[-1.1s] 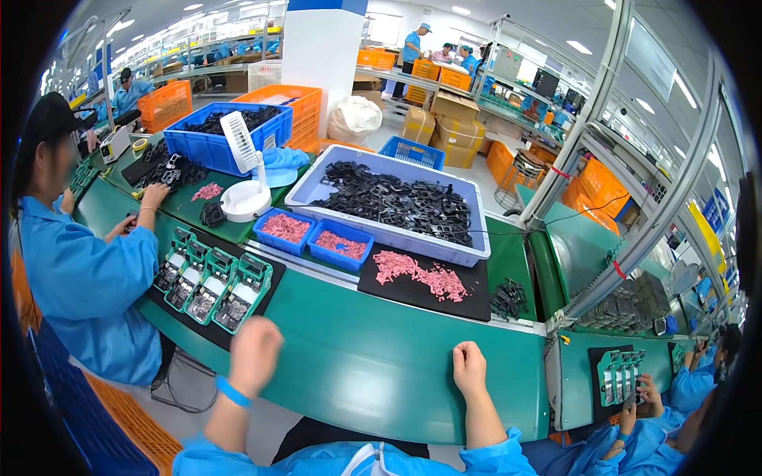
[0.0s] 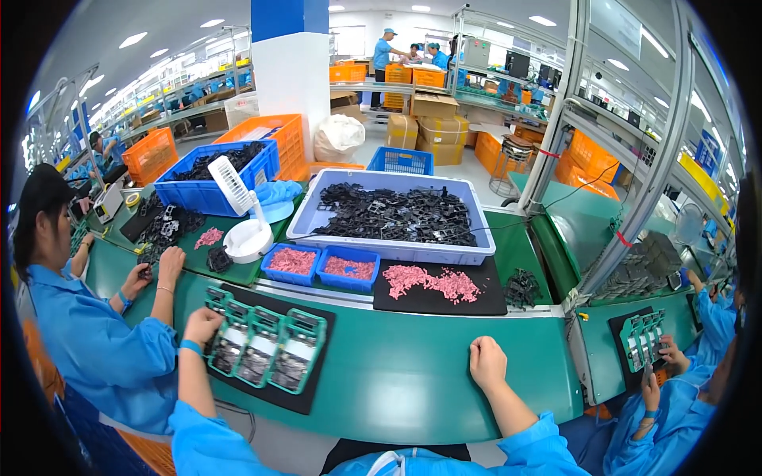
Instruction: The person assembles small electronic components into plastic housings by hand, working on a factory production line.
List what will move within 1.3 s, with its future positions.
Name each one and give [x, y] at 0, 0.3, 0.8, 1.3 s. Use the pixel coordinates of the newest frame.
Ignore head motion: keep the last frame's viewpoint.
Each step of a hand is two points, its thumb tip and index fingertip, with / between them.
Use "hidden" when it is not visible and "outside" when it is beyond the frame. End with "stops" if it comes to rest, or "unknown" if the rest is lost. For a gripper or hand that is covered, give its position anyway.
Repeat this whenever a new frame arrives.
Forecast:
black tray with four green housings: [264, 346] [324, 371] [392, 402] [418, 398]
left hand: [221, 321]/[218, 322] [266, 360]/[263, 361] [343, 459]/[347, 459] [411, 474]/outside
right hand: [473, 346]/[476, 347] [470, 344]/[473, 345] [465, 327]/[465, 330] [452, 323]/[454, 321]

